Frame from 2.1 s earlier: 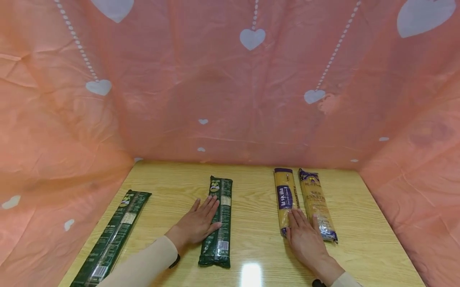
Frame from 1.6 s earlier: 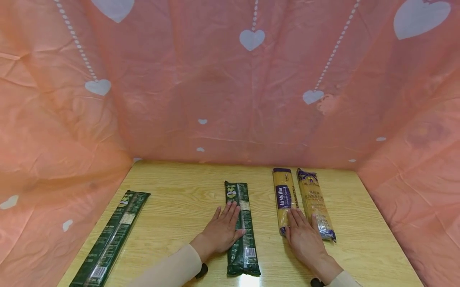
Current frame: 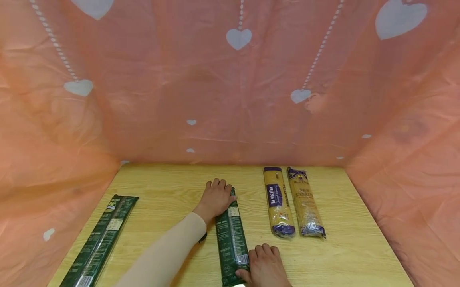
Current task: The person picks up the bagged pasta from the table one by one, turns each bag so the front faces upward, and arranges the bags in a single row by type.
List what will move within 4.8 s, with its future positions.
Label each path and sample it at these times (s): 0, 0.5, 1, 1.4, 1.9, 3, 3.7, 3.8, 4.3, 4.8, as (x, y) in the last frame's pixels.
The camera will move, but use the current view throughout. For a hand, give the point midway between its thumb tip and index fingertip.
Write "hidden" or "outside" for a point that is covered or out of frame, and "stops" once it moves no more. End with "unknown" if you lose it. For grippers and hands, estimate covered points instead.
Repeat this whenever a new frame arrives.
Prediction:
green Olivoila pasta bag: (231, 234) (230, 234) (230, 218) (231, 212) (230, 212) (235, 213) (237, 207) (236, 207) (233, 207) (230, 212)
left hand: (230, 195) (231, 190) (231, 173) (230, 168) (229, 167) (223, 167) (234, 163) (234, 165) (231, 164) (226, 171)
right hand: (241, 269) (240, 270) (241, 254) (240, 244) (239, 244) (238, 246) (234, 241) (237, 241) (235, 237) (236, 244)

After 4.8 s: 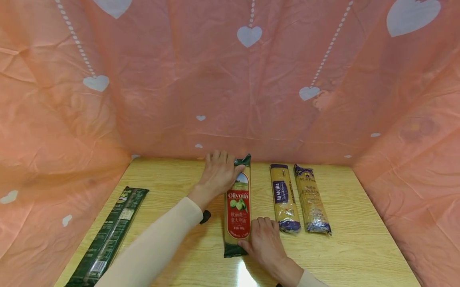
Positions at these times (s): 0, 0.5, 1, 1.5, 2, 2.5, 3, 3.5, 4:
green Olivoila pasta bag: (237, 206) (243, 208) (248, 207) (250, 205) (251, 209) (250, 208) (250, 208) (253, 204) (257, 199)
left hand: (234, 166) (240, 166) (247, 166) (250, 169) (252, 177) (249, 201) (244, 221) (247, 218) unknown
right hand: (243, 237) (247, 238) (251, 235) (253, 232) (256, 229) (254, 224) (250, 228) (254, 224) (257, 217)

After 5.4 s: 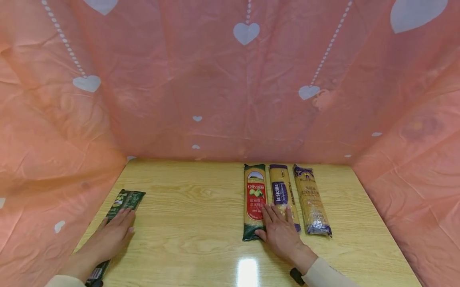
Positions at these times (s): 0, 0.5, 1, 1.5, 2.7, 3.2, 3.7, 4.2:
green Olivoila pasta bag: (110, 234) (111, 236) (130, 229) (173, 215) (205, 222) (217, 222) stops
left hand: (132, 220) (118, 222) (138, 212) (179, 200) (209, 211) (218, 212) (217, 212) (215, 192)

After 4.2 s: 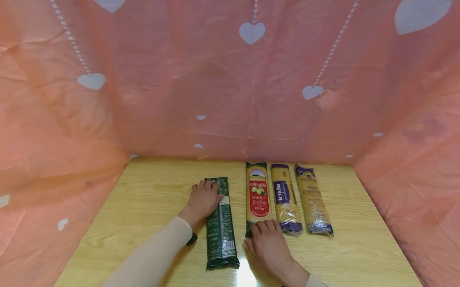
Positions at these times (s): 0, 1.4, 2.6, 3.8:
green Olivoila pasta bag: (220, 222) (220, 215) (229, 202) (227, 205)
left hand: (217, 191) (222, 168) (227, 155) (226, 163)
right hand: (248, 235) (229, 252) (232, 239) (228, 232)

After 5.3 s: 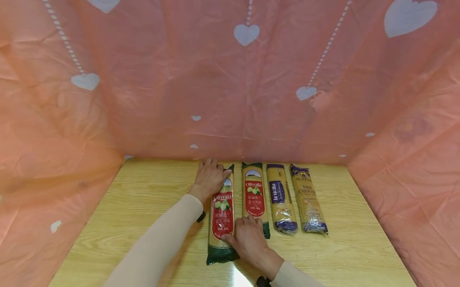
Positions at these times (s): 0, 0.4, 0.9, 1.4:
left hand: (223, 171) (228, 173) (219, 204) (221, 224)

